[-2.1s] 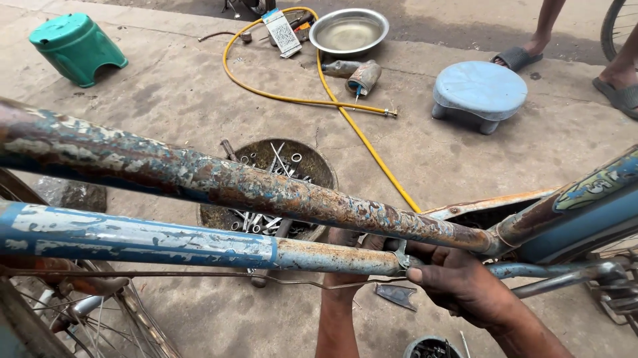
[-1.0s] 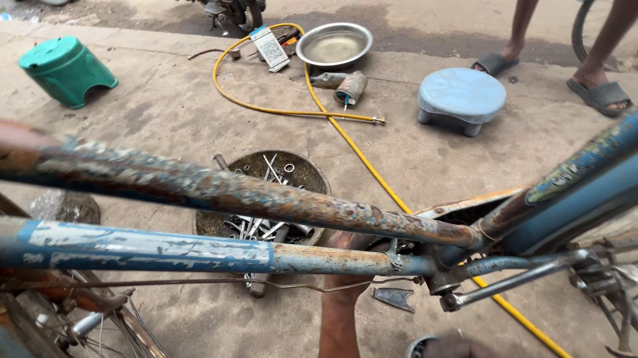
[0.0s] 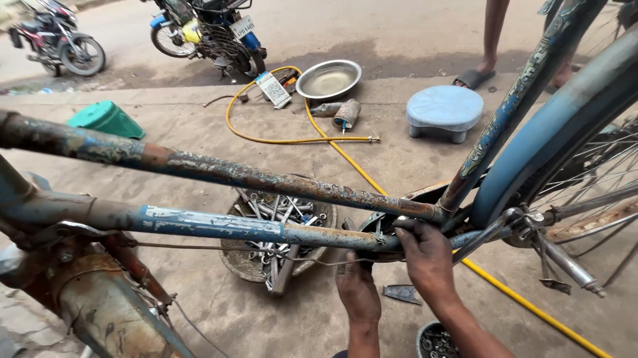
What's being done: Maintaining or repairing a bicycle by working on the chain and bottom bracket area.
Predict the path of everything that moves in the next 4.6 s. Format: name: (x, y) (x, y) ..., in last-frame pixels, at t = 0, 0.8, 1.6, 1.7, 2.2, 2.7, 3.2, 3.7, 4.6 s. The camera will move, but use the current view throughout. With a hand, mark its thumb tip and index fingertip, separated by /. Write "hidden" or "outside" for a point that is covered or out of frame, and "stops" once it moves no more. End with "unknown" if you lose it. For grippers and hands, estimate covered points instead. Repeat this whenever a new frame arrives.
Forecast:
left hand: (348, 253)/(358, 243) (346, 244)/(359, 238) (342, 246)/(352, 246) (343, 245)/(355, 243) (337, 249)/(364, 235) (333, 250)/(351, 238) (331, 246)/(358, 232) (336, 248)/(361, 234) (348, 246)/(367, 233)
right hand: (399, 231)/(398, 225) (383, 225)/(383, 223) (383, 224)/(382, 223) (383, 225)/(382, 224) (375, 238)/(366, 220) (366, 222)/(376, 211) (366, 224)/(373, 212) (366, 224)/(373, 210) (363, 224)/(370, 219)

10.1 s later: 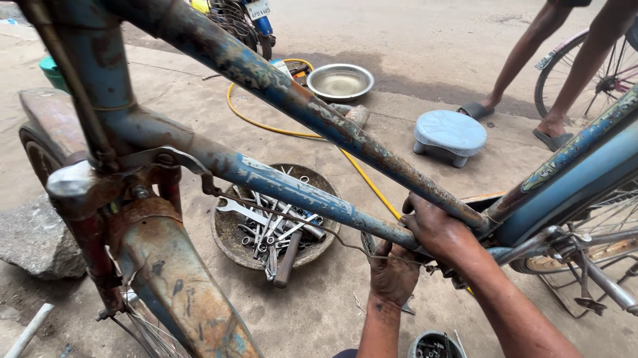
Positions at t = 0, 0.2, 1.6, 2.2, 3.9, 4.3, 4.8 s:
green-handled screwdriver: (462, 346) (462, 346) (462, 346) (462, 346) hidden (368, 164) (370, 165)
left hand: (384, 236)/(412, 224) (385, 236)/(414, 222) (383, 239)/(399, 235) (383, 240)/(400, 231) (401, 227)/(408, 225) (405, 225)/(408, 225) (402, 221)/(408, 220)

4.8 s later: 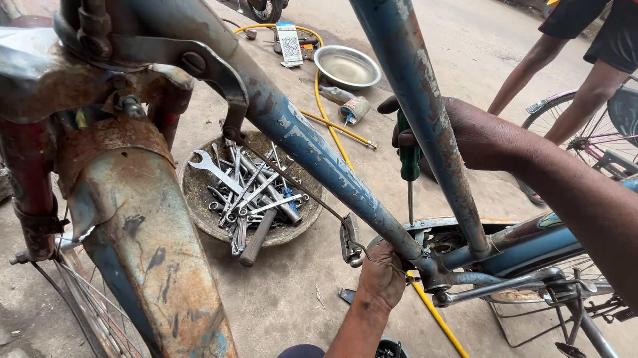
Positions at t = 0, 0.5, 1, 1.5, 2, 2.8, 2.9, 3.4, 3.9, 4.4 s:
green-handled screwdriver: (409, 164) (399, 171) (401, 173) (397, 178) (392, 173) (391, 174) (390, 174) (386, 182) (388, 181) (391, 176)
right hand: (407, 153)/(386, 110) (375, 160)/(362, 123) (365, 154)/(368, 120) (381, 152)/(356, 127) (363, 154)/(370, 126) (364, 156)/(364, 126) (368, 155)/(356, 125) (368, 164)/(351, 138) (365, 170)/(358, 146) (360, 159)/(364, 132)

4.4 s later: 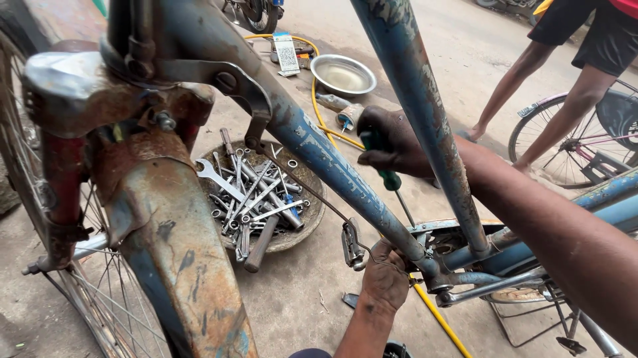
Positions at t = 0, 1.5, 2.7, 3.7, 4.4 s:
green-handled screwdriver: (390, 178) (395, 186) (395, 181) (397, 184) (404, 182)
left hand: (395, 238)/(403, 234) (401, 242)/(406, 237) (402, 236)/(408, 235) (408, 242)/(412, 245) (401, 237)/(409, 241)
right hand: (360, 163)/(363, 137) (375, 166)/(353, 142) (367, 171)/(357, 138) (369, 173)/(354, 136) (386, 175)/(374, 150)

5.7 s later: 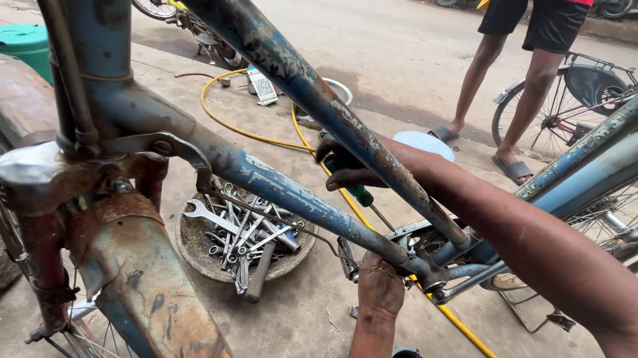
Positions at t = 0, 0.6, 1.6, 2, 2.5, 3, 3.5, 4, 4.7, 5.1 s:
left hand: (385, 244)/(394, 245) (386, 245)/(394, 244) (382, 239)/(392, 237) (383, 240)/(394, 239) (384, 240)/(393, 237) (382, 242)/(391, 237) (380, 241)/(390, 238) (380, 243)/(390, 240) (382, 243)/(391, 239) (371, 241)/(382, 239)

